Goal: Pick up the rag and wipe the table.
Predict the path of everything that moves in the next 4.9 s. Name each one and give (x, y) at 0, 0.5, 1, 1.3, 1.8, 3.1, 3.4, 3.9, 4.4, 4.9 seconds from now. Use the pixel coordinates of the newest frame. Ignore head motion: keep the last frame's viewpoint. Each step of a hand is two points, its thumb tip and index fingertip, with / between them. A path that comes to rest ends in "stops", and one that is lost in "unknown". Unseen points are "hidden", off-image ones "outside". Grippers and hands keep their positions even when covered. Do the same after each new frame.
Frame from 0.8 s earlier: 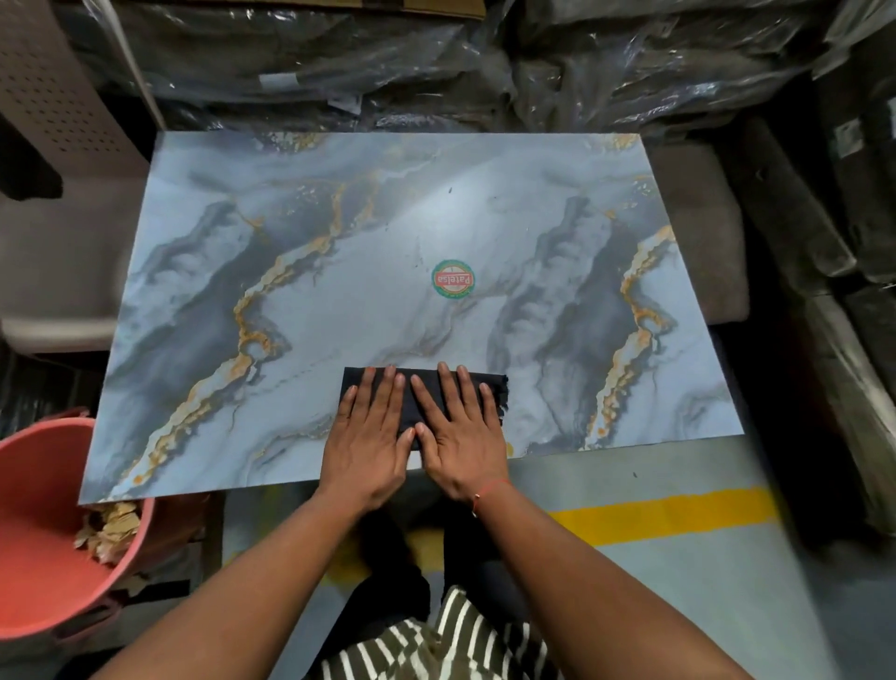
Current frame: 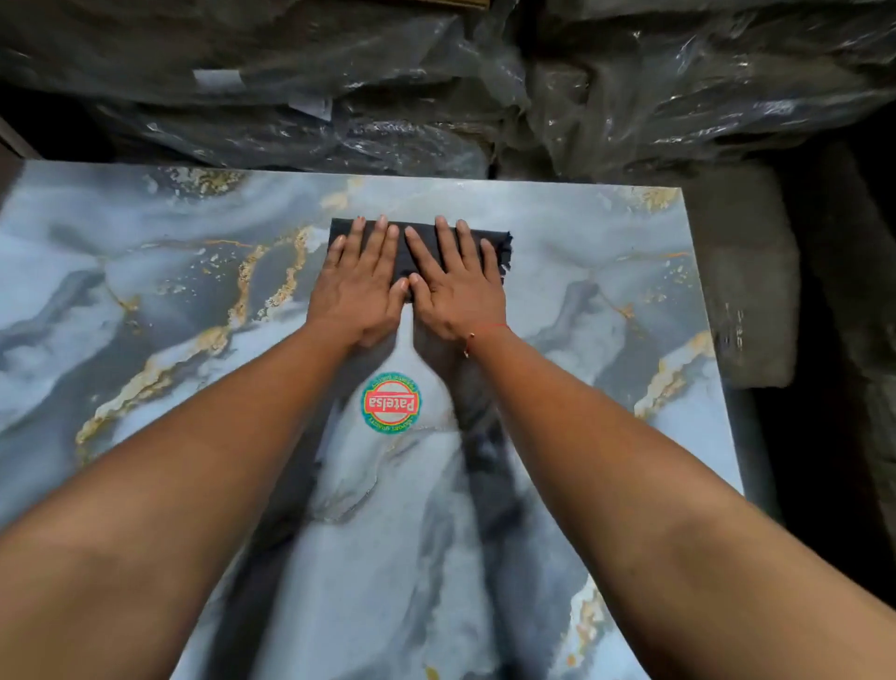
folded black rag: (417, 252) (430, 199) (455, 333) (469, 524) (510, 651) (636, 213) (657, 291) (652, 564) outside (468, 640)
left hand: (403, 277)/(386, 227) (421, 213)/(404, 167) (438, 359)/(423, 303) (454, 553)/(437, 480) outside/(469, 597) (633, 229)/(615, 182) (655, 311)/(641, 256) (636, 601)/(620, 518) outside/(487, 656) outside/(424, 607)
right hand: (416, 277)/(417, 231) (432, 209)/(431, 168) (454, 361)/(455, 309) (471, 550)/(475, 486) outside/(523, 611) (641, 227)/(640, 187) (663, 310)/(664, 266) (648, 594)/(665, 532) outside/(535, 667) outside/(478, 605)

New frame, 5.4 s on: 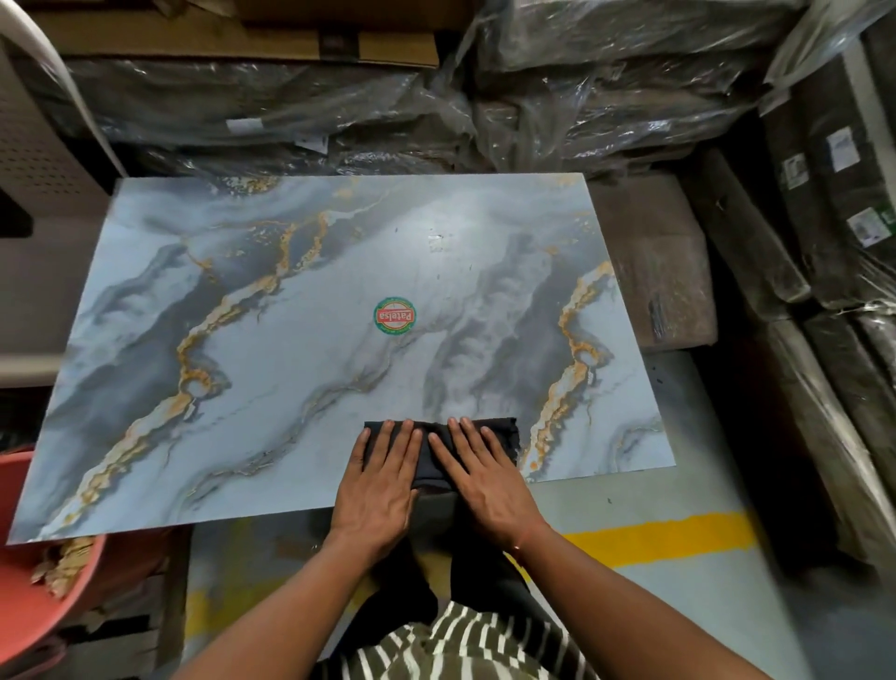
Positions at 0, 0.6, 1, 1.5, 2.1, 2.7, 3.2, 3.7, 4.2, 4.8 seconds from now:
folded black rag: (437, 454) (419, 482) (368, 519) (258, 532) (70, 482) outside outside outside (51, 284) (5, 277)
left hand: (409, 489)/(408, 434) (375, 547)/(384, 477) (321, 540)/(344, 517) (208, 561)/(241, 513) (16, 534)/(49, 461) outside outside outside (37, 315)/(26, 279) (19, 323)/outside
right hand: (471, 487)/(441, 431) (464, 540)/(432, 492) (405, 532)/(376, 505) (311, 516)/(269, 502) (119, 453)/(120, 447) outside outside (22, 273)/(19, 276) (86, 314)/(86, 295) (22, 314)/(34, 283)

